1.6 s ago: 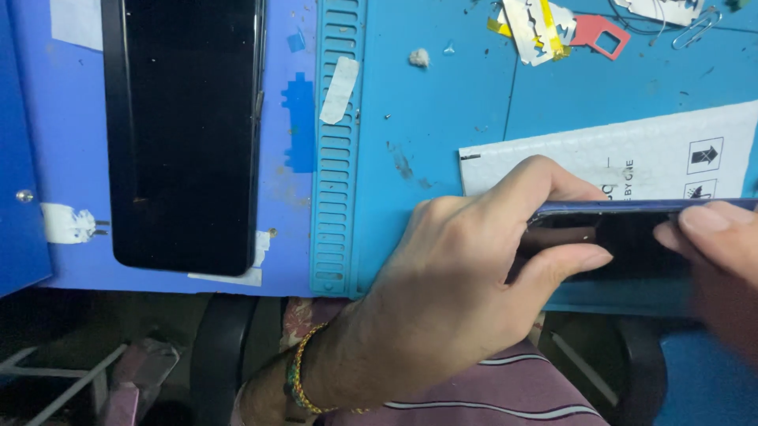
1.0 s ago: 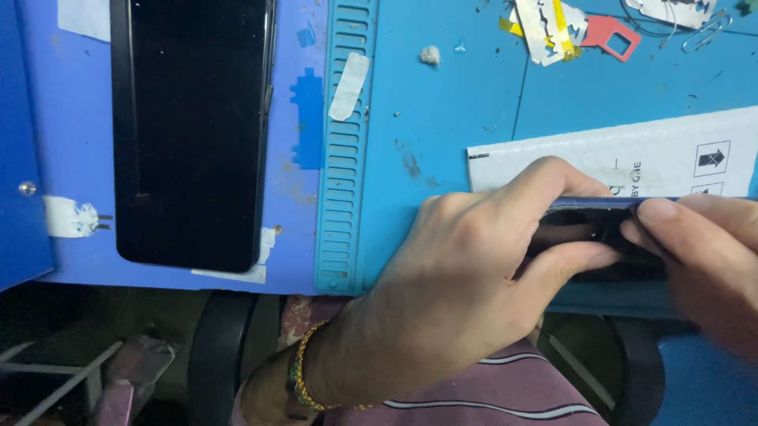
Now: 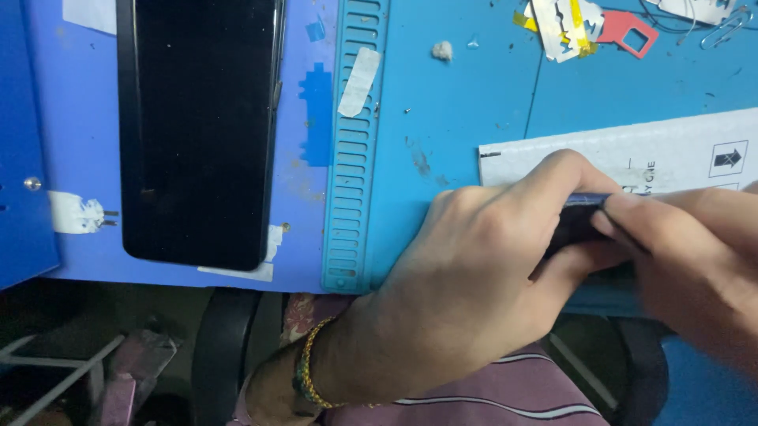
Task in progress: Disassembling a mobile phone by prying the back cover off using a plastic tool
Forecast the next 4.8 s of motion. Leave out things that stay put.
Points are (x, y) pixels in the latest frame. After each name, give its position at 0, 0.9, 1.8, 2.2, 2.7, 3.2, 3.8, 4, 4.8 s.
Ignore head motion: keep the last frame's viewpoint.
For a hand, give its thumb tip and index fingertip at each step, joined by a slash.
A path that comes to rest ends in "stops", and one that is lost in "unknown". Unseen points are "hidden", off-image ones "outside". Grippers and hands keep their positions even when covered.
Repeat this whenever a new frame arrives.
dark blue-edged smartphone: (583, 222) (591, 227) (642, 240) (644, 242) (645, 241) (648, 241) (619, 233) (624, 238) (615, 233)
thin dark pry tool: (628, 234) (643, 230) (712, 237) (718, 239) (732, 233) (712, 232) (683, 231) (694, 236) (684, 228)
left hand: (612, 249)/(605, 204) (610, 253)/(604, 199) (621, 262)/(604, 205) (622, 264)/(603, 207) (624, 265)/(601, 203) (624, 265)/(604, 204) (616, 261)/(600, 202) (617, 259)/(605, 201) (610, 260)/(601, 202)
right hand: (617, 218)/(611, 215) (633, 225)/(641, 210) (689, 234)/(701, 222) (702, 239)/(708, 219) (707, 222)/(705, 222) unknown

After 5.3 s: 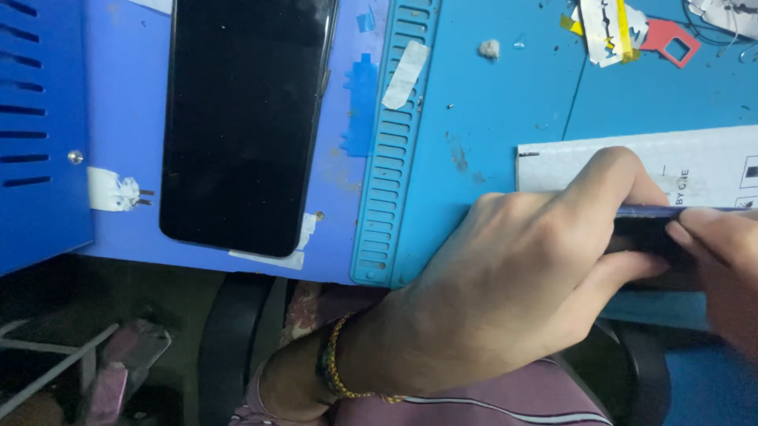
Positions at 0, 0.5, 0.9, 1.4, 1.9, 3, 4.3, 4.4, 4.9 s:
dark blue-edged smartphone: (654, 239) (641, 236) (621, 232) (632, 236) (639, 236) (618, 246) (621, 247) (635, 238) (633, 237)
thin dark pry tool: (701, 243) (681, 240) (661, 232) (677, 231) (687, 232) (649, 238) (651, 242) (692, 241) (684, 241)
left hand: (649, 262)/(645, 204) (632, 264)/(648, 207) (640, 257)/(644, 205) (638, 256)/(647, 209) (644, 265)/(644, 209) (622, 258)/(639, 212) (621, 259)/(642, 211) (641, 253)/(640, 211) (635, 257)/(638, 211)
right hand: (665, 233)/(663, 241) (655, 242)/(665, 231) (654, 232)/(651, 221) (658, 225)/(653, 217) (675, 241)/(667, 213) (645, 232)/(660, 215) (642, 247)/(650, 218) (658, 230)/(663, 236) (655, 232)/(663, 234)

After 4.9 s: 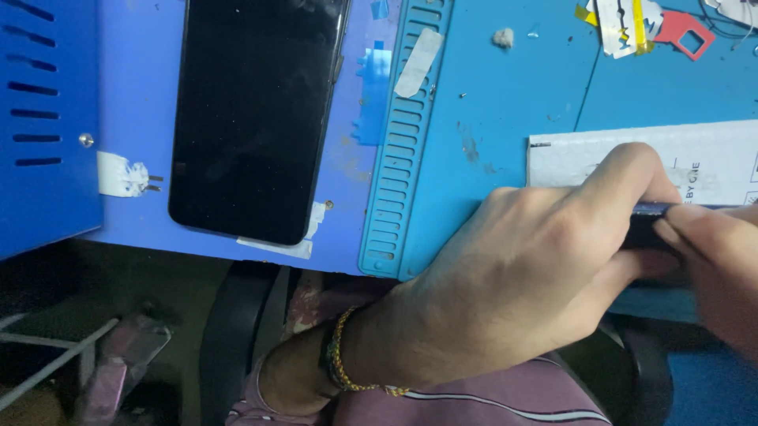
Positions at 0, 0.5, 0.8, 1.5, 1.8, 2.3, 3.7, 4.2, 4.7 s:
dark blue-edged smartphone: (643, 232) (638, 230) (651, 233) (624, 239) (623, 241) (625, 238) (625, 239) (658, 236) (652, 233)
thin dark pry tool: (687, 240) (680, 238) (697, 239) (645, 234) (646, 234) (645, 231) (644, 239) (706, 251) hidden
left hand: (644, 252)/(649, 205) (636, 255)/(647, 207) (646, 252)/(655, 201) (632, 256)/(652, 205) (626, 259)/(649, 206) (626, 256)/(652, 205) (625, 257)/(654, 207) (666, 267)/(658, 202) (655, 262)/(651, 204)
right hand: (658, 231)/(667, 233) (655, 238)/(669, 219) (660, 221)/(679, 258) (645, 234)/(644, 217) (648, 233)/(641, 208) (642, 240)/(634, 210) (650, 242)/(636, 214) (688, 235)/(690, 229) (679, 242)/(692, 233)

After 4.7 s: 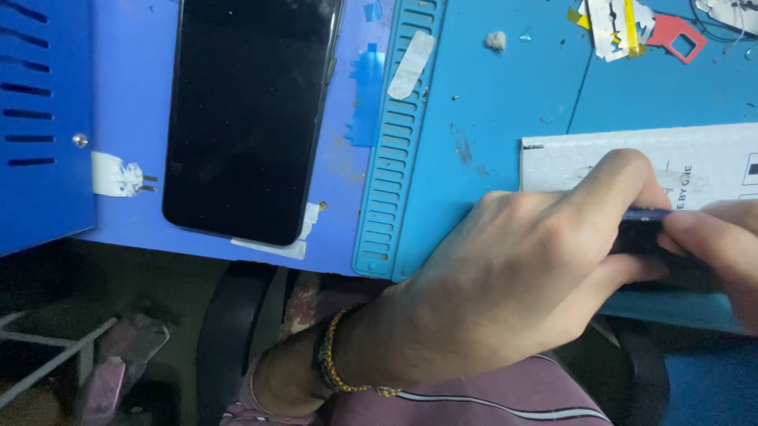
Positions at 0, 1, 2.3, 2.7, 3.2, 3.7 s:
dark blue-edged smartphone: (642, 239) (605, 254) (633, 222) stops
left hand: (646, 267)/(641, 210) (638, 261)/(636, 211) (632, 247)/(636, 213) (633, 249)/(640, 216) (618, 248)/(633, 214) (621, 246)/(637, 213)
right hand: (672, 246)/(684, 238) (646, 218)/(637, 256) (663, 220)/(646, 273) (664, 219)/(657, 274) (648, 217)/(645, 271) (654, 213)/(665, 282)

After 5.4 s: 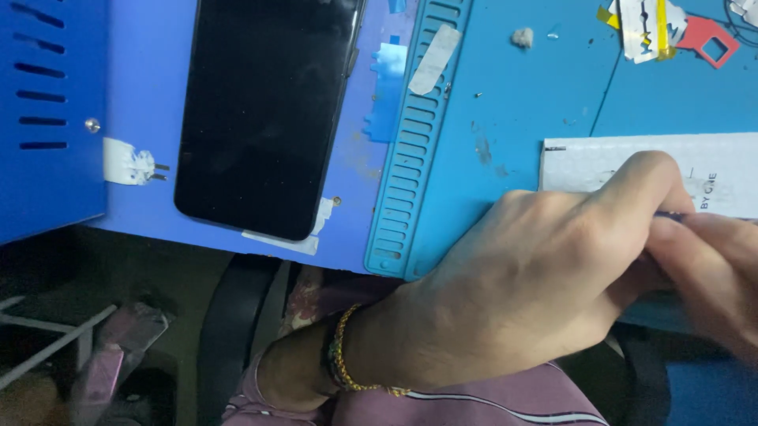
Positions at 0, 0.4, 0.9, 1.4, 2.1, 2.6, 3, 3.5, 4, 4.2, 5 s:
dark blue-edged smartphone: (669, 218) (659, 214) (656, 217) (734, 269) outside (749, 276) (736, 277) (726, 272) (722, 274) (719, 275) (728, 271)
left hand: (637, 258)/(658, 219) (602, 256)/(648, 217) (595, 268)/(650, 221) (700, 286)/(688, 219) outside/(738, 225) outside outside outside outside outside outside
right hand: (681, 280)/(659, 229) (663, 261)/(640, 215) (654, 268)/(610, 228) (734, 223)/(725, 229) outside outside outside outside outside outside outside

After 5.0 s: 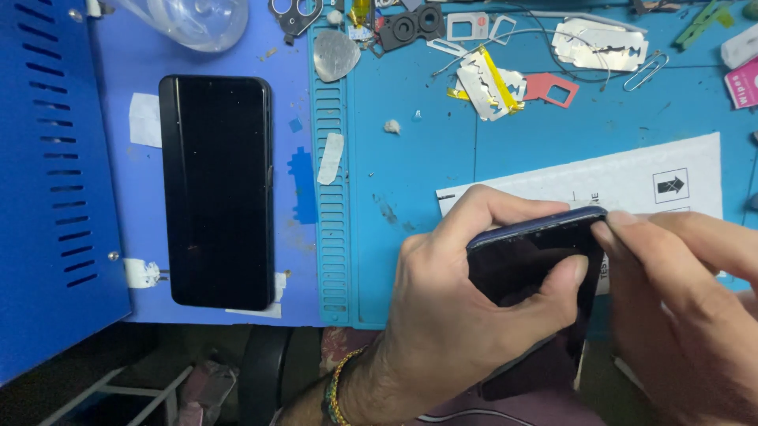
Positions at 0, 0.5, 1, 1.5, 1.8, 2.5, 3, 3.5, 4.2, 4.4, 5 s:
dark blue-edged smartphone: (535, 295) (533, 294) (533, 294) (532, 296) (530, 296) (525, 296) (539, 310) (537, 301) (530, 302) (528, 299) (524, 292)
thin dark pry tool: (625, 245) (629, 242) (630, 240) (634, 239) (628, 238) (644, 235) (632, 261) (653, 262) (646, 246) (647, 242) (637, 240)
left hand: (575, 259)/(555, 219) (575, 262)/(551, 221) (574, 261)/(555, 219) (574, 263)/(553, 220) (570, 263)/(550, 221) (568, 267)/(549, 220) (581, 280)/(563, 240) (578, 273)/(557, 228) (574, 269)/(554, 229) (569, 270)/(554, 226) (565, 263)/(542, 227)
right hand: (614, 236)/(616, 220) (617, 228)/(616, 218) (613, 228)/(616, 217) (606, 234)/(612, 214) (613, 236)/(600, 217) (619, 232)/(619, 216) (641, 267)/(605, 234) (670, 261)/(632, 226) (623, 237)/(618, 217) (625, 233)/(623, 215) (619, 235)/(612, 222)

